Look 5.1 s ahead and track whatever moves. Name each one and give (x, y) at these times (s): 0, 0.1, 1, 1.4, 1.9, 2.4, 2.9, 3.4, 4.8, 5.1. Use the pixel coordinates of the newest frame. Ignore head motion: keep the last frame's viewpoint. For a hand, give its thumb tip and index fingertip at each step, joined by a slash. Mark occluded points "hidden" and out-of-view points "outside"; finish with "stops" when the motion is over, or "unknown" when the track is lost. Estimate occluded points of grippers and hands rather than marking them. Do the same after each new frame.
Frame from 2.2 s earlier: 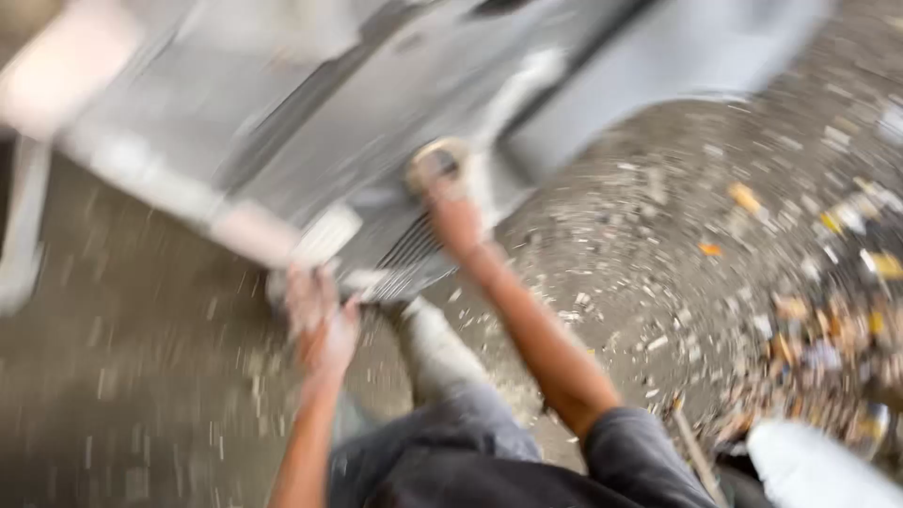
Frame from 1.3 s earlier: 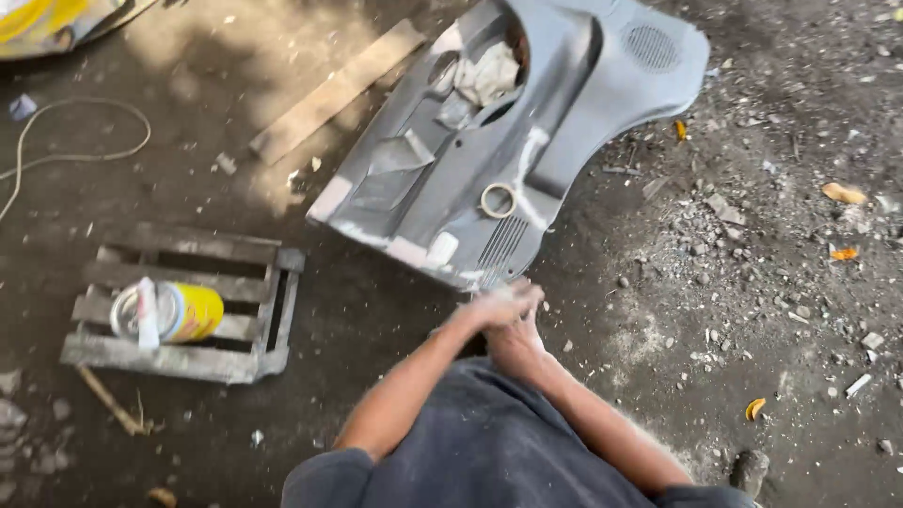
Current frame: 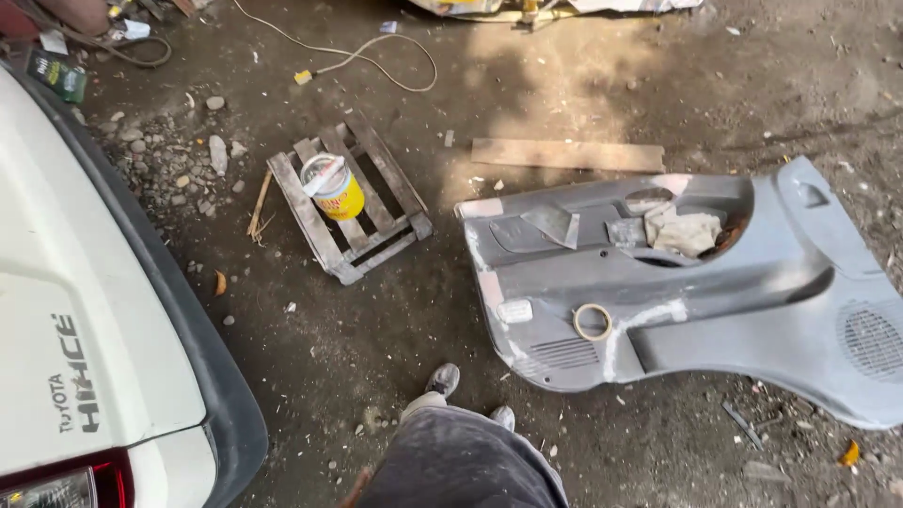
light gray metal putty spreader: (543, 227) (543, 227) (543, 227) (543, 227) (543, 227) (543, 227) (556, 213) (545, 217) (471, 249) (447, 260)
dark stained metal putty spreader: hidden hidden hidden hidden hidden hidden hidden (553, 227) (474, 284) (444, 300)
left hand: outside/(354, 507) (337, 496)/(345, 484) (624, 338)/(614, 303) (618, 332)/(609, 301) (563, 273)/(561, 263) (574, 263)/(566, 266) (513, 245)/(519, 261) (491, 234)/(489, 244) (456, 261)/(468, 251) (446, 236)/(474, 248)

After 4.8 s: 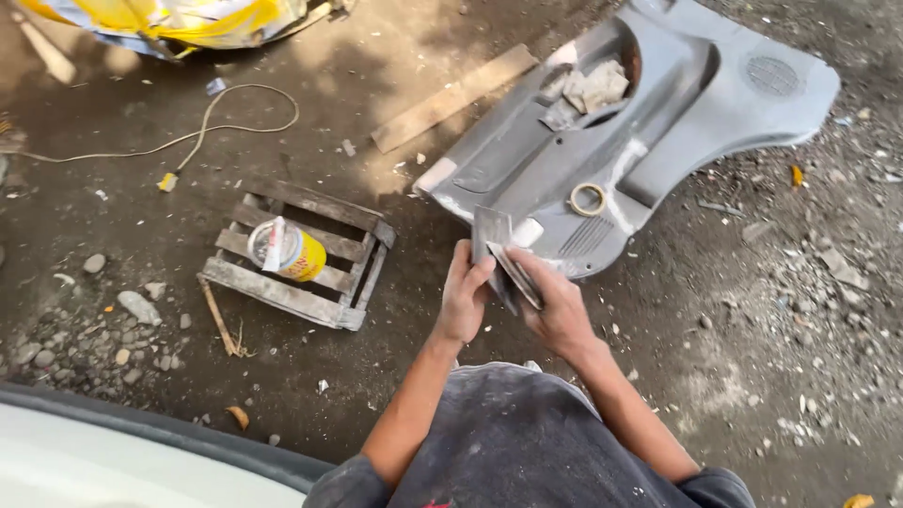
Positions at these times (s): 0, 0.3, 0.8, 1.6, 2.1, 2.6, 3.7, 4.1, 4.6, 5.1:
light gray metal putty spreader: (491, 247) (471, 276) (453, 264) (491, 277) (506, 289) (481, 290) (507, 287) (493, 280) (481, 279) (480, 296)
dark stained metal putty spreader: (515, 275) (505, 308) (506, 324) (533, 322) (545, 267) (532, 338) (528, 254) (540, 272) (510, 294) (509, 335)
left hand: (483, 267)/(483, 251) (456, 252)/(484, 245) (469, 254)/(439, 207) (515, 281)/(503, 218) (530, 298)/(506, 237) (500, 290)/(479, 225) (552, 307)/(493, 239) (492, 254)/(474, 228) (436, 252)/(497, 214) (456, 236)/(474, 251)
right hand: (520, 292)/(515, 252) (507, 315)/(483, 292) (496, 329)/(489, 297) (519, 330)/(514, 295) (532, 278)/(538, 236) (508, 337)/(509, 307) (521, 269)/(520, 232) (538, 290)/(543, 241) (516, 297)/(492, 273) (500, 343)/(487, 311)

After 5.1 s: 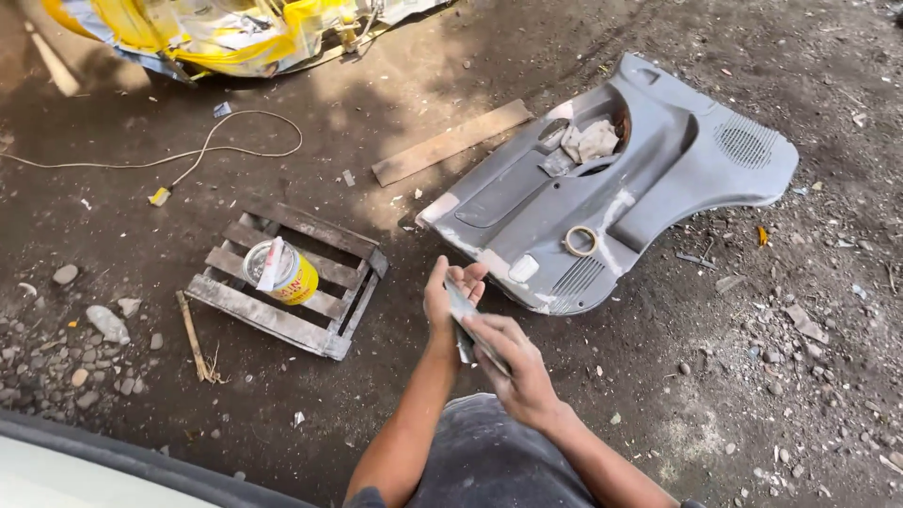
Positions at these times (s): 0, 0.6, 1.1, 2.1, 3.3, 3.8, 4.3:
light gray metal putty spreader: (460, 313) (458, 284) (454, 282) (468, 309) (472, 293) (479, 285) (450, 285)
dark stained metal putty spreader: (487, 346) (465, 357) (459, 362) (493, 299) (511, 316) (536, 301) (469, 313)
left hand: (440, 258)/(456, 273) (440, 263)/(462, 252) (431, 251)/(455, 241) (485, 297)/(465, 256) (505, 322)/(449, 241) (476, 280)/(444, 244) (398, 272)/(454, 244)
right hand: (478, 354)/(467, 320) (466, 375)/(454, 354) (465, 378)/(448, 359) (480, 323)/(497, 267) (494, 339)/(492, 303) (511, 312)/(522, 296) (483, 326)/(458, 293)

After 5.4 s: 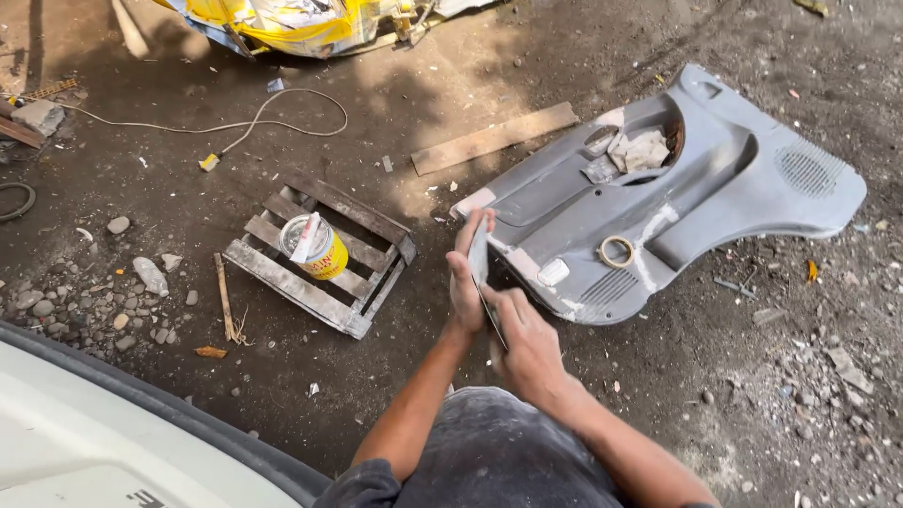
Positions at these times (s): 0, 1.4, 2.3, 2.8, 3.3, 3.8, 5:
light gray metal putty spreader: (478, 257) (507, 293) (493, 262) (491, 286) (477, 276) (495, 308) (556, 271)
dark stained metal putty spreader: (492, 317) (566, 266) (507, 284) (518, 262) (477, 318) (543, 276) (522, 294)
left hand: (449, 262)/(477, 215) (489, 258)/(490, 245) (451, 262)/(493, 227) (492, 276)/(483, 243) (413, 261)/(473, 226) (510, 303)/(493, 259) (513, 314)/(516, 313)
right hand: (497, 333)/(486, 288) (539, 291)/(546, 273) (510, 325)/(497, 280) (508, 285)/(517, 252) (487, 333)/(475, 296) (539, 289)/(546, 274) (597, 267)/(573, 273)

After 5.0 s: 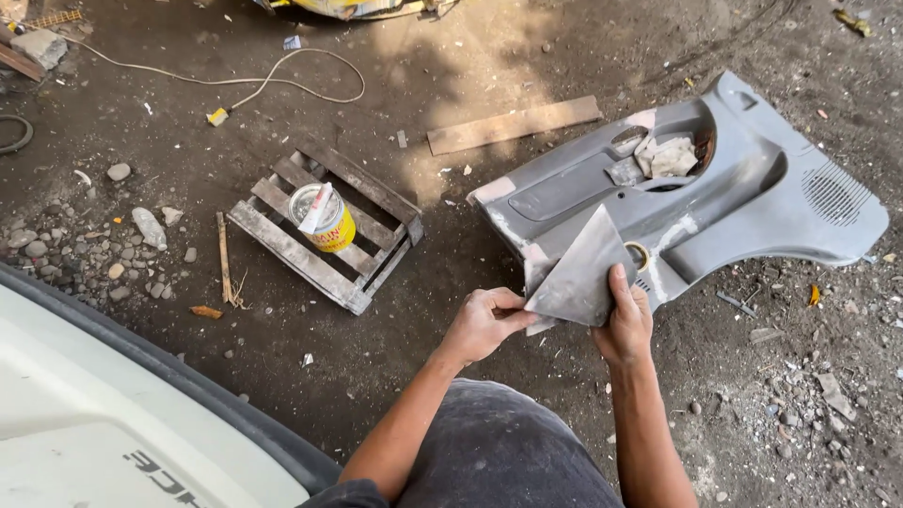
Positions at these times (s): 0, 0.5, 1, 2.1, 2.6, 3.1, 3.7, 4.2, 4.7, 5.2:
light gray metal putty spreader: (580, 271) (589, 288) (565, 275) (543, 347) (531, 387) (532, 316) (526, 299) (513, 299) (532, 338) (547, 303)
dark stained metal putty spreader: (540, 289) (568, 341) (542, 330) hidden (568, 362) (593, 312) (594, 321) (632, 312) (594, 313) (551, 344)
left hand: (531, 310)/(532, 308) (477, 262)/(478, 261) (527, 293)/(525, 266) (441, 281)/(446, 281) (564, 375)/(582, 340) (516, 284)/(539, 262) (507, 263)/(530, 261) (503, 273)/(507, 267) (537, 296)/(575, 295) (535, 288)/(567, 291)
right hand: (622, 271)/(597, 274) (622, 292)/(604, 285) (582, 300)/(572, 292) (559, 358)/(558, 344) (569, 382)/(560, 358) (579, 313)/(596, 304) (581, 319)/(597, 301) (626, 318)/(639, 314) (581, 312)/(604, 288) (543, 356)/(564, 325)

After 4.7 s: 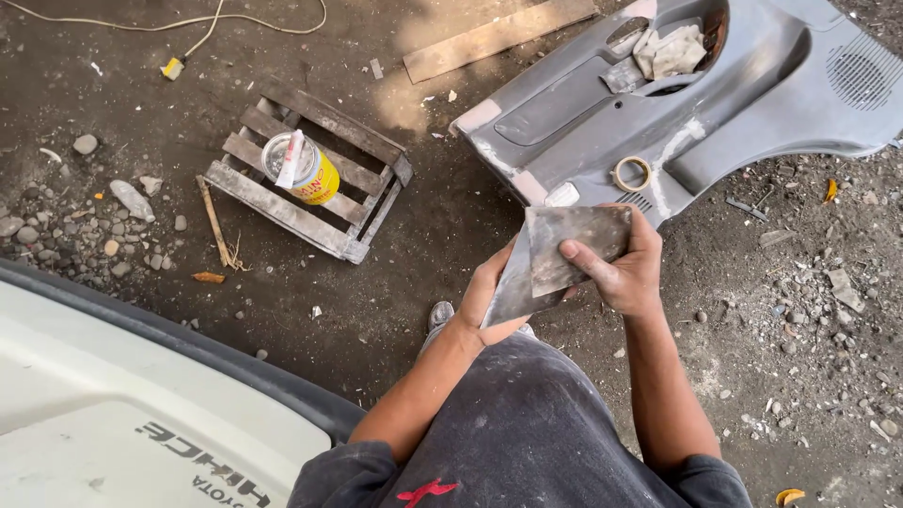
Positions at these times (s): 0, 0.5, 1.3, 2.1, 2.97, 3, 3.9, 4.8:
light gray metal putty spreader: (515, 279) (530, 239) (542, 229) (570, 258) (525, 261) (526, 259) (531, 268) (575, 205)
dark stained metal putty spreader: (578, 246) (534, 286) (572, 266) (534, 319) (603, 252) (606, 246) (597, 251) (569, 255)
left hand: (516, 234)/(558, 229) (516, 225)/(550, 224) (522, 219)/(567, 218) (544, 225)/(595, 255) (501, 232)/(545, 248) (514, 245)/(536, 259) (515, 224)/(586, 228) (537, 192)/(600, 184)
right hand: (564, 247)/(589, 217) (527, 298)/(546, 264) (550, 286)/(566, 263) (544, 335)/(543, 319) (577, 260)/(600, 227) (582, 251)/(608, 218) (591, 265)/(591, 214) (567, 265)/(588, 215)

